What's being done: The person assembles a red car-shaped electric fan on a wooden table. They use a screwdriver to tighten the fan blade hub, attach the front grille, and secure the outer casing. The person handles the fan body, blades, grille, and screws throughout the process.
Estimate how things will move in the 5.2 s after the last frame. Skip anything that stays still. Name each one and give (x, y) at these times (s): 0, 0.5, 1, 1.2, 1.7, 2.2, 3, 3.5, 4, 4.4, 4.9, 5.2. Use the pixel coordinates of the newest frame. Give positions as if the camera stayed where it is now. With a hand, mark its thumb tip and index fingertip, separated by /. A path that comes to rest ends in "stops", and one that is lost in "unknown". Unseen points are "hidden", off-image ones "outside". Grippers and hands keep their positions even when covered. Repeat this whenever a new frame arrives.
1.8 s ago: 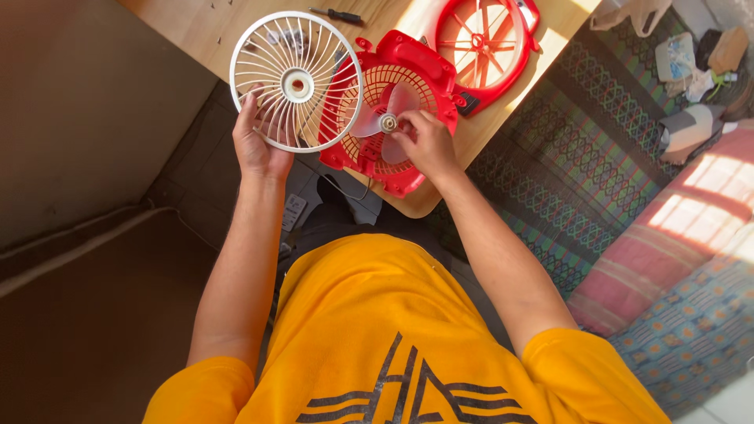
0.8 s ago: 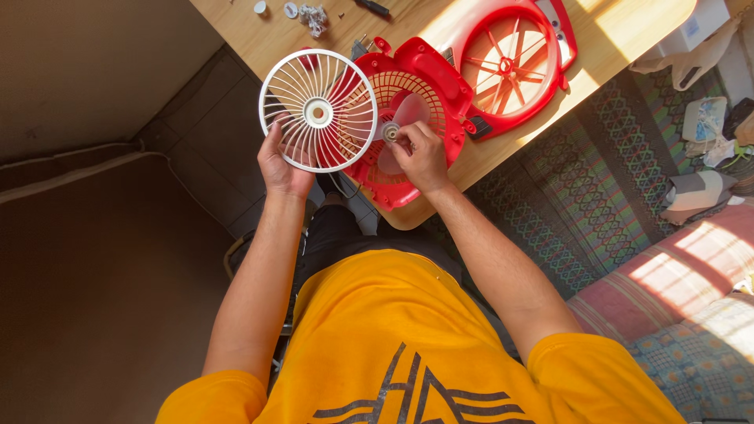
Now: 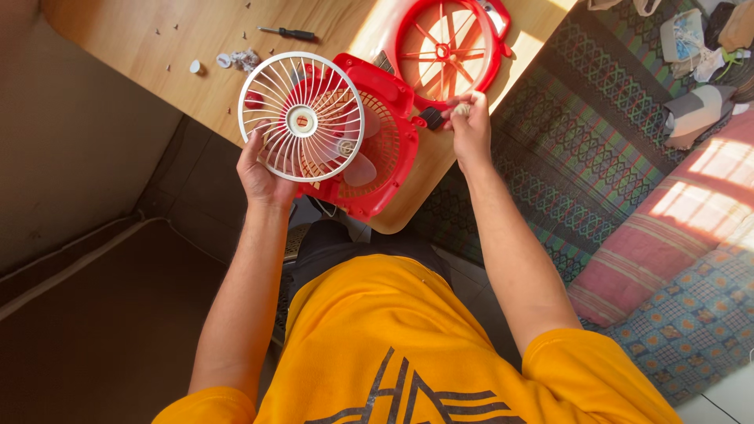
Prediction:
white round fan grille: (302, 118) (317, 131) (302, 141) (296, 142) (305, 142) (299, 152) stops
red car-shaped front casing: (445, 52) (432, 49) (439, 45) (450, 39) (475, 41) (347, 86) (349, 80) (364, 82) (356, 87) (352, 89) (336, 93) (327, 94)
small cream hub knob: (463, 110) (448, 70) hidden hidden hidden hidden (356, 106) (371, 113) (357, 114) (345, 119) (328, 122) (318, 123)
left hand: (253, 132)/(268, 122) (268, 141)/(279, 131) (267, 151)/(249, 136) (266, 154)/(238, 137) (288, 160)/(251, 129) (319, 153)/(318, 114) (330, 164)/(325, 107) (347, 175)/(341, 118) (328, 178)/(329, 117) (319, 180)/(321, 118) (309, 187)/(313, 122) (302, 190)/(303, 123)
right hand: (453, 107)/(459, 95) (434, 84)/(444, 70) (438, 69)/(441, 63) (448, 72)/(462, 52) (472, 71)/(484, 53) (355, 130)/(370, 115) (344, 109)/(355, 98) (357, 116)/(376, 108) (359, 123)/(363, 108) (347, 135)/(349, 104) (327, 128)/(330, 113) (321, 133)/(321, 113)

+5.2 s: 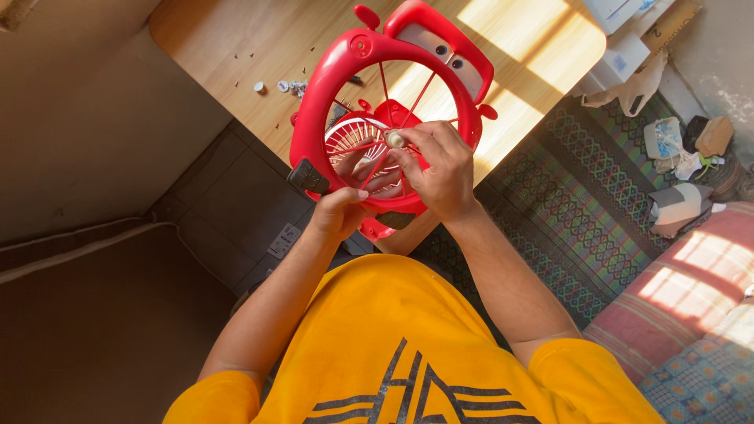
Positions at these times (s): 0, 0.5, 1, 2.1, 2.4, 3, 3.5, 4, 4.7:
white round fan grille: (363, 155) (363, 155) (363, 155) (359, 165) (369, 158) (409, 42) (385, 29) stops
red car-shaped front casing: (388, 124) (382, 126) (265, 113) (279, 95) (274, 91) (246, 65) (235, 69) (240, 63) (244, 64)
small cream hub knob: (395, 139) (391, 138) (266, 116) (280, 100) (275, 95) (247, 69) (235, 74) (241, 67) (247, 68)
left hand: (362, 197)/(371, 141) (366, 196)/(368, 144) (270, 179)/(245, 130) (268, 159)/(258, 109) (265, 157)/(256, 107) (245, 133)/(227, 85) (236, 127)/(219, 89) (239, 120)/(224, 82) (241, 120)/(229, 82)
right hand: (394, 148)/(401, 130) (392, 153)/(397, 124) (385, 174)/(383, 152) (364, 189)/(367, 172) (372, 184)/(377, 167) (402, 58)/(414, 47) (382, 49)/(390, 36) (393, 32)/(391, 34) (388, 24)/(391, 18)

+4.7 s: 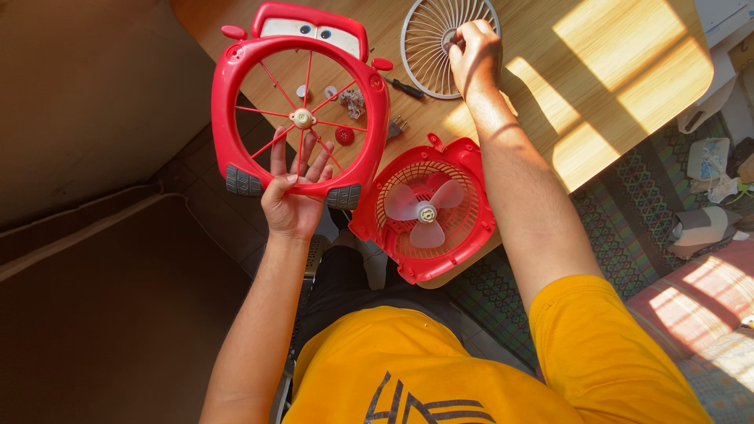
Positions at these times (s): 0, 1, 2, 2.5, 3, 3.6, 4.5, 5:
red car-shaped front casing: (300, 113) (301, 113) (303, 118) (308, 122) (315, 163) (321, 192) (331, 180) (320, 151)
red fan body with blades: (424, 211) (424, 211) (424, 211) (424, 211) (424, 211) (430, 195) (434, 193) (418, 203)
small cream hub knob: (303, 118) (304, 118) (305, 122) (309, 126) (316, 167) (321, 195) (332, 183) (320, 154)
left hand: (296, 181)/(280, 128) (294, 181)/(282, 128) (296, 185)/(283, 132) (300, 192)/(286, 136) (311, 227)/(295, 173) (325, 250)/(302, 204) (332, 240)/(312, 190) (322, 212)/(299, 165)
right hand: (452, 44)/(458, 41) (463, 49)/(464, 33) (468, 45)/(462, 33) (472, 127)/(472, 111) (449, 215)/(441, 194) (426, 210)/(431, 199) (431, 211)/(434, 199) (433, 206)/(430, 188)

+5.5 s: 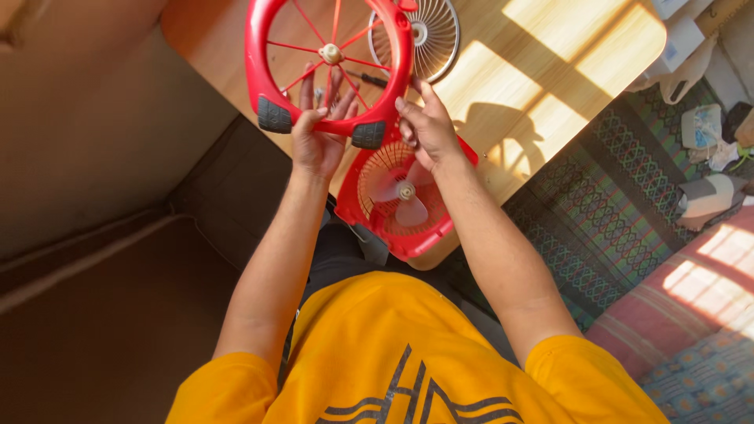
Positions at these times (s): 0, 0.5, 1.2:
red car-shaped front casing: (330, 49) outside outside
small cream hub knob: (331, 53) outside outside
left hand: (324, 113)/(311, 67) (294, 0)/outside outside
right hand: (399, 100)/(406, 77) (387, 11)/(394, 1) (387, 70)/(392, 56)

